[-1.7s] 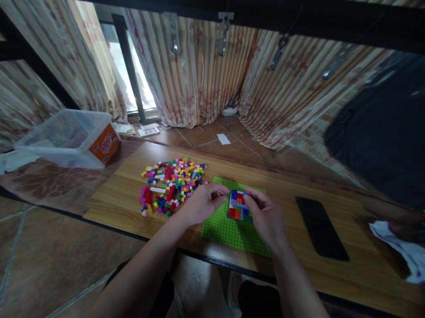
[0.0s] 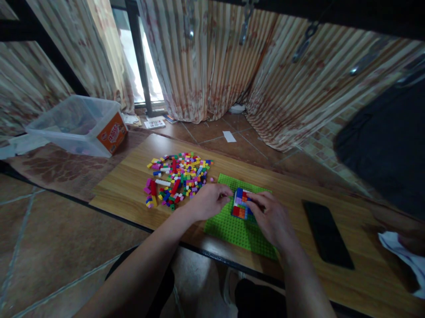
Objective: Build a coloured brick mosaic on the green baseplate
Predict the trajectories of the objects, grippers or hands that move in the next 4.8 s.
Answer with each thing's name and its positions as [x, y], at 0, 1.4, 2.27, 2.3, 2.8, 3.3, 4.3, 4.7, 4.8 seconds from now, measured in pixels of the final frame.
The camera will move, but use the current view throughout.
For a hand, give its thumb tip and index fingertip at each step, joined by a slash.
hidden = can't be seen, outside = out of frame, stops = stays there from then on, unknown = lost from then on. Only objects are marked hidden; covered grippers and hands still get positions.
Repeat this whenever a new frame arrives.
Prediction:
left hand: [227, 200]/[233, 202] [225, 199]/[229, 204] [225, 203]/[231, 204] [225, 203]/[231, 204] [203, 181]/[209, 182] [150, 176]/[154, 173] [218, 189]/[221, 190] [202, 181]/[205, 184] [196, 181]/[201, 182]
right hand: [248, 201]/[243, 196] [260, 195]/[258, 192] [250, 196]/[253, 189] [250, 196]/[253, 189] [251, 197]/[254, 191] [249, 193]/[252, 187] [265, 191]/[256, 188] [255, 192]/[248, 190] [253, 192]/[246, 190]

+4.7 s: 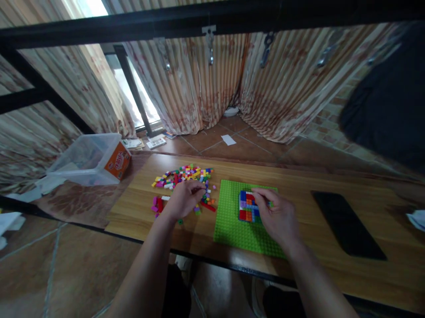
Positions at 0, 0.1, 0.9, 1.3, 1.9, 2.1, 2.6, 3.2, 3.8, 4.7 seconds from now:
small lavender-blue brick: hidden hidden hidden hidden hidden hidden hidden [214, 200] [256, 202] [255, 202]
left hand: [204, 191]/[208, 193] [198, 192]/[204, 192] [204, 197]/[209, 194] [193, 197]/[200, 198] [191, 193]/[200, 195] [192, 192]/[200, 194] [199, 194]/[206, 195] [211, 198]/[214, 203] stops
right hand: [256, 194]/[249, 192] [254, 194]/[248, 193] [217, 201]/[210, 199] [211, 198]/[206, 196] [213, 199]/[206, 198] [213, 200]/[207, 199] [211, 201]/[207, 202] [214, 199]/[209, 193] [260, 201]/[257, 201] [257, 204]/[257, 201]

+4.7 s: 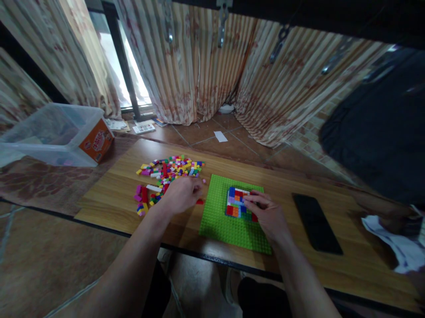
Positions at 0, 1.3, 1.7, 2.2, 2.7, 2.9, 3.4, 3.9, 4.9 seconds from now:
right hand: [244, 201]/[244, 198] [248, 200]/[248, 195] [244, 197]/[245, 196] [244, 197]/[245, 196] [232, 195]/[228, 195] [204, 203]/[199, 201] [198, 206]/[193, 205] [209, 208]/[203, 202] [198, 208]/[194, 208]

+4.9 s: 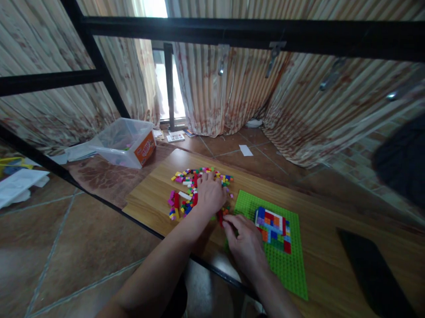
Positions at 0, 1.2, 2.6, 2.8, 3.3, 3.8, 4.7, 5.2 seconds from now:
long light blue brick: hidden hidden [275, 219] [275, 218] [302, 217] [289, 221] [287, 224] [288, 225]
left hand: [225, 187]/[220, 185] [225, 193]/[225, 194] [274, 216]/[268, 208] [276, 213]/[270, 208] [270, 211]/[268, 209] [261, 214]/[261, 213] stops
right hand: [227, 222]/[222, 221] [237, 223]/[230, 224] [265, 219]/[263, 206] [266, 218]/[263, 206] [305, 223]/[298, 221] [292, 224]/[290, 222] [293, 216]/[288, 219] [291, 217]/[281, 218]

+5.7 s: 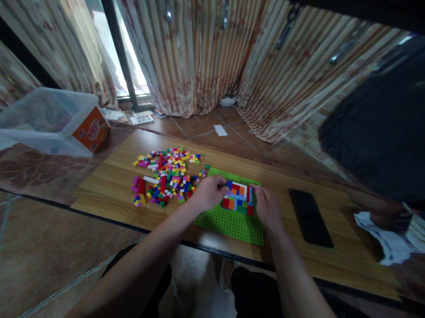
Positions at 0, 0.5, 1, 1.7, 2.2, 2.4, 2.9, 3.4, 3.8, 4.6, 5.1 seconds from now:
long white brick: [151, 180] [151, 180] [151, 180] [151, 180] [151, 180] [151, 180] [150, 177] [212, 188] [226, 196] [231, 198] [233, 199]
left hand: [227, 189]/[229, 189] [227, 188]/[228, 188] [226, 189]/[228, 188] [205, 183]/[210, 179] [136, 174]/[146, 168] [138, 182]/[146, 177] [148, 180]/[147, 179] [209, 192]/[208, 192] [221, 197]/[225, 200] [224, 200]/[230, 200] [227, 202]/[231, 202]
right hand: [258, 187]/[248, 187] [251, 196]/[248, 187] [251, 196]/[246, 187] [254, 185]/[254, 188] [250, 183]/[251, 185] [252, 182]/[252, 184] [264, 180]/[261, 180] [270, 178]/[264, 179] [267, 181]/[259, 182] [238, 201]/[236, 199] [242, 200]/[240, 202]

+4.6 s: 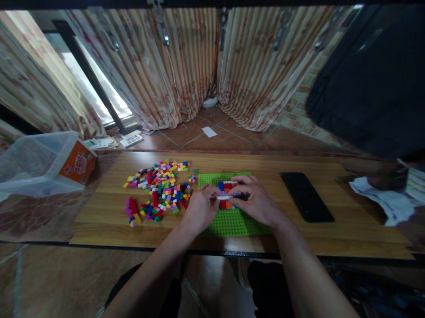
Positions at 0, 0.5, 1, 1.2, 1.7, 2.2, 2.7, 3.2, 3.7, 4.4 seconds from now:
long white brick: [224, 197] [227, 197] [229, 197] [229, 197] [228, 197] [233, 198] stops
left hand: [216, 201]/[221, 200] [219, 202]/[223, 201] [222, 196]/[222, 201] [222, 196]/[223, 201] [222, 197]/[222, 202] [184, 177]/[184, 182] [130, 202]/[129, 205] [138, 203]/[139, 201] [140, 196]/[141, 194] [144, 190]/[145, 192]
right hand: [229, 199]/[227, 197] [233, 197]/[232, 199] [233, 197]/[234, 199] [234, 197]/[234, 199] [233, 198]/[233, 199] [240, 179]/[238, 181] [236, 182]/[238, 184] [232, 184]/[235, 185] [232, 185]/[234, 186] [238, 178]/[238, 180]

